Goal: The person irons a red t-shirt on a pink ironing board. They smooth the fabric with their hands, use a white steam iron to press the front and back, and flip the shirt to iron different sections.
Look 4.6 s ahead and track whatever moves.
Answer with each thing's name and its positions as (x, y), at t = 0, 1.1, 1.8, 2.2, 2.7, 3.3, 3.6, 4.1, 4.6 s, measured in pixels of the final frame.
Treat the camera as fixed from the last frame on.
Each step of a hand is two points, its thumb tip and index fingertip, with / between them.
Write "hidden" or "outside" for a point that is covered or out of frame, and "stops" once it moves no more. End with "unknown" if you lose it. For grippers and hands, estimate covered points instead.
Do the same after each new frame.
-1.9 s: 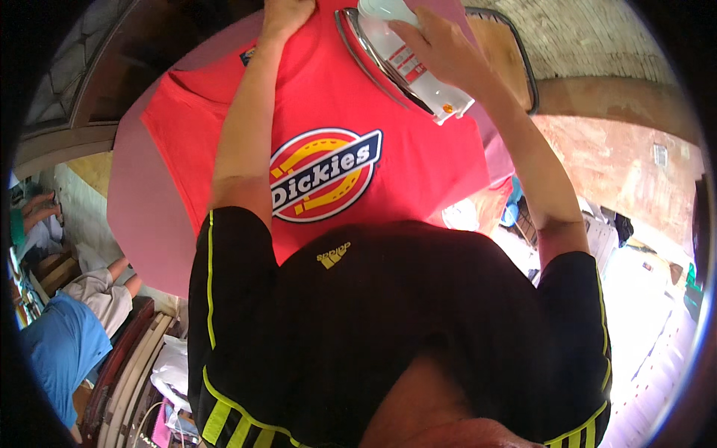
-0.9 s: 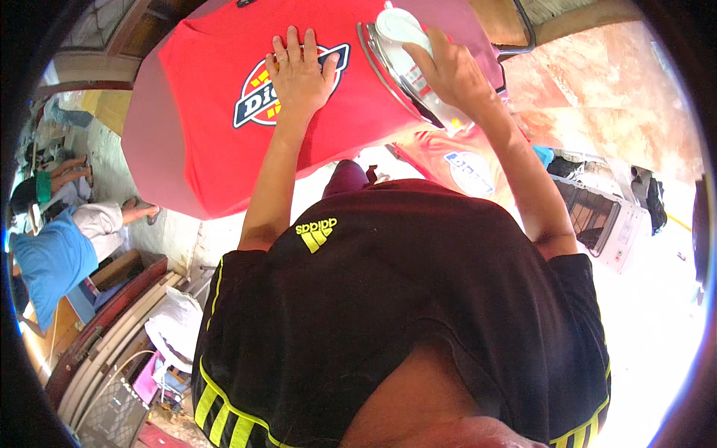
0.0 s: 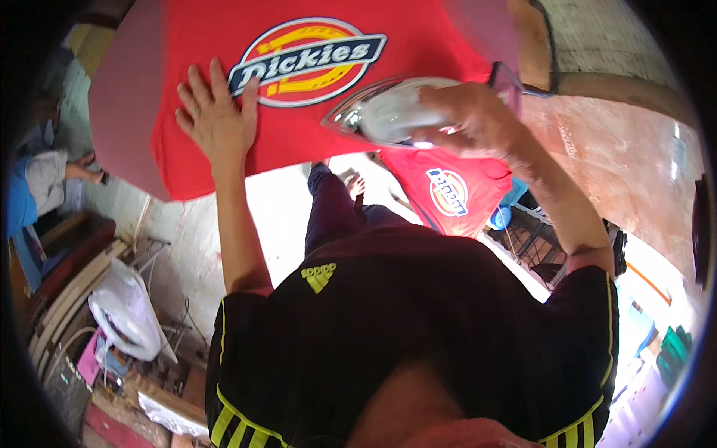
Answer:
white steam iron: (398, 113) outside outside outside outside outside outside outside (440, 33)
left hand: (255, 81)/(214, 60) outside outside outside outside outside outside (343, 13)/outside (383, 54)/(354, 2)
right hand: (416, 140)/(414, 113) outside outside outside outside outside outside outside (454, 22)/(466, 18)

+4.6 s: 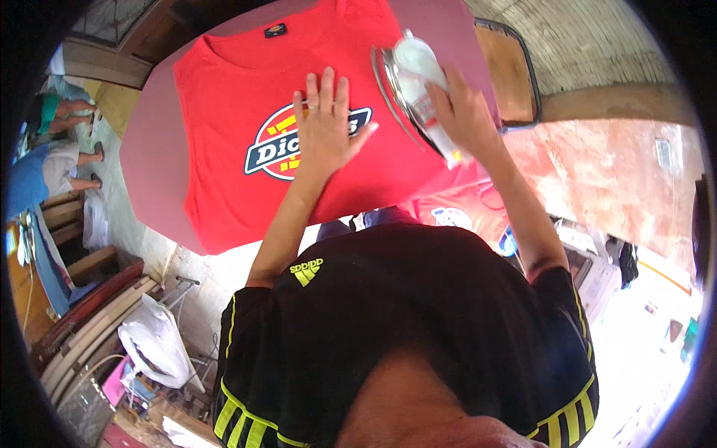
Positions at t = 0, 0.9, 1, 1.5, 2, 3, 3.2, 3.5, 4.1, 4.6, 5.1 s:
white steam iron: (419, 99) (438, 201) (417, 211) (237, 221) (224, 223) (184, 150) (195, 114) (197, 142) (206, 84) (213, 79) (210, 115)
left hand: (374, 122)/(344, 78) (206, 192)/(181, 184) (199, 193)/(177, 187) (193, 196)/(183, 188) (204, 204)/(195, 198) (227, 36)/(230, 27) (222, 38)/(223, 33) (220, 42)/(218, 38) (207, 31)/(218, 26) (198, 34)/(211, 34) (209, 30)/(214, 31)
right hand: (429, 87)/(441, 79) (453, 199)/(462, 193) (433, 217)/(443, 204) (243, 233)/(247, 208) (228, 242)/(239, 223) (193, 156)/(188, 140) (199, 108)/(205, 101) (204, 153)/(204, 140) (205, 81)/(215, 84) (200, 61)/(210, 58) (203, 96)/(214, 90)

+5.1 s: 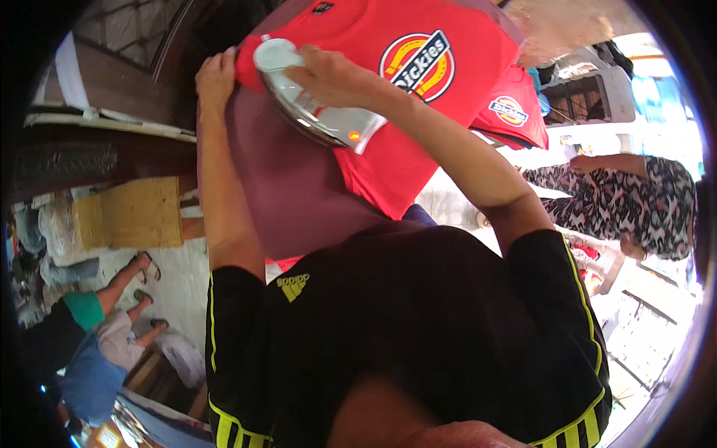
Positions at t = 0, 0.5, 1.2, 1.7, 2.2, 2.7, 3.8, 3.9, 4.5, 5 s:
white steam iron: (310, 99) (403, 180) (399, 165) (400, 169) (415, 176) (404, 190) (283, 78) (279, 74) (318, 91) (313, 90)
left hand: (232, 49)/(229, 56) (252, 40)/(235, 52) (315, 138)/(294, 144) (348, 196)/(340, 199) (343, 194)/(337, 196) (337, 189)/(333, 190) (221, 70)/(226, 68) (222, 69)/(227, 67) (261, 50)/(245, 57) (256, 48)/(242, 57)
right hand: (294, 84)/(301, 75) (420, 187)/(423, 169) (419, 170)/(415, 152) (423, 175)/(416, 164) (448, 180)/(436, 175) (432, 202)/(417, 178) (290, 61)/(265, 51) (282, 56)/(257, 44) (320, 67)/(328, 78) (307, 57)/(316, 69)

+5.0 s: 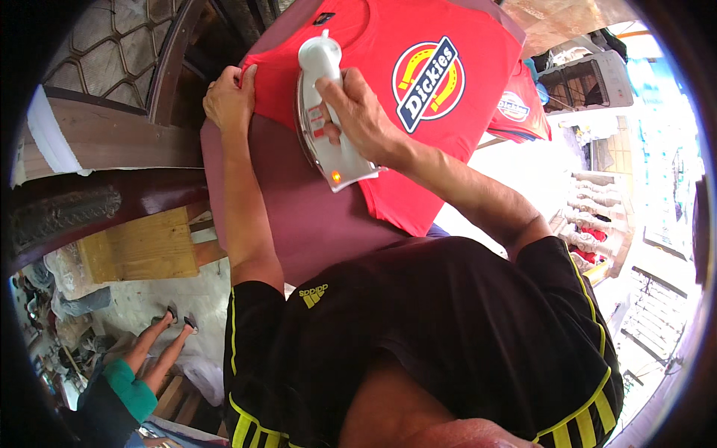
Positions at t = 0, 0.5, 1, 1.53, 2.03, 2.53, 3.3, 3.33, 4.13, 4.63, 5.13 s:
white steam iron: (329, 114) (471, 165) (504, 105) (514, 92) (404, 8) (374, 39) (374, 45) (376, 45) outside outside outside
left hand: (255, 67)/(240, 77) (285, 75)/(248, 63) (401, 132)/(361, 103) (405, 133)/(363, 105) (334, 114)/(298, 98) (296, 128)/(268, 121) (295, 125)/(267, 114) (294, 126)/(266, 115) (293, 133)/(261, 127) (290, 135)/(259, 131) (348, 161)/(313, 160)
right hand: (320, 80)/(329, 90) (498, 180)/(486, 155) (523, 119)/(516, 94) (525, 88)/(518, 73) (416, 6)/outside (381, 36)/(361, 17) (390, 35)/(369, 16) (389, 35)/(368, 16) outside outside outside

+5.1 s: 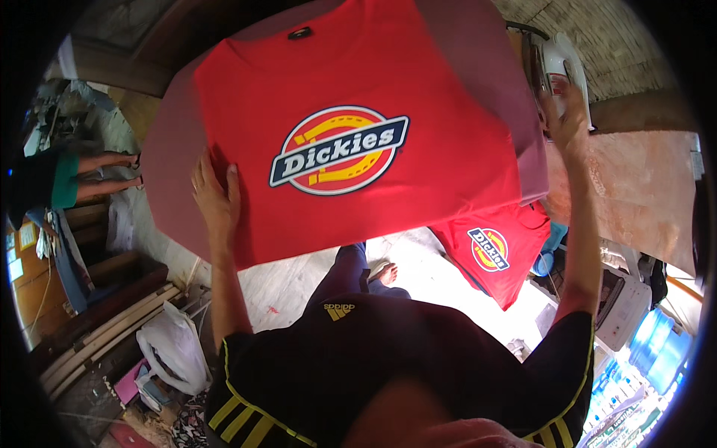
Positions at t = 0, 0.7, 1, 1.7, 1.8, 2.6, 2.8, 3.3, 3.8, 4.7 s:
red sleeveless Dickies shirt: (334, 129) (348, 166) (417, 327) (546, 267) (559, 252) (512, 318) (530, 291) (497, 226) (486, 226) (490, 227)
left hand: (232, 167)/(206, 148) (198, 253)/(201, 243) (128, 296)/(121, 272) (499, 139)/(510, 132) (500, 141)/(511, 134) (472, 219)/(478, 215) (502, 193)/(508, 189) (420, 199)/(422, 193) (413, 200)/(407, 192) (451, 198)/(448, 184)
right hand: (545, 92)/(558, 80) (523, 197)/(523, 192) (575, 350)/(577, 343) (601, 334)/(604, 328) (598, 333)/(601, 328) (569, 370)/(575, 365) (577, 343)/(584, 335) (517, 309)/(519, 307) (509, 307)/(511, 306) (513, 287)/(522, 283)

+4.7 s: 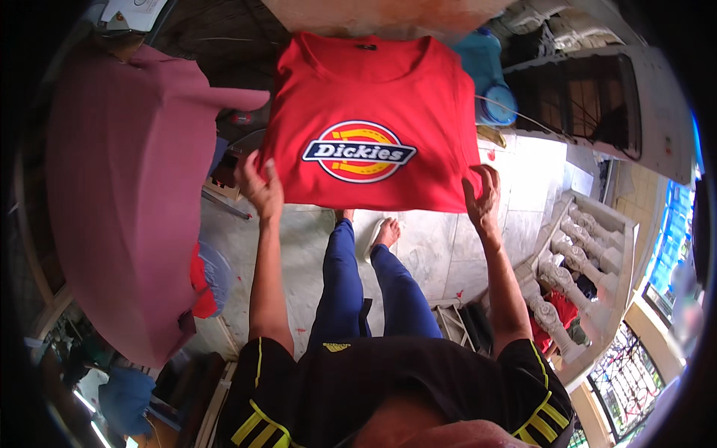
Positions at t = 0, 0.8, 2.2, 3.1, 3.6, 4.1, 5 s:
red sleeveless Dickies shirt: (201, 282) (201, 282) (201, 282) (201, 282) (201, 282) (201, 282) (177, 280)
left hand: (271, 160)/(254, 152) (358, 87)/(327, 61) (381, 177)/(370, 144) (325, 292)/(321, 284) (307, 302)/(305, 297) (302, 299)/(300, 295) (204, 294)/(210, 295)
right hand: (464, 179)/(472, 164) (430, 79)/(442, 61) (414, 80)/(431, 60) (373, 186)/(377, 156) (293, 271)/(284, 258) (232, 282)/(219, 281) (125, 309)/(105, 277)

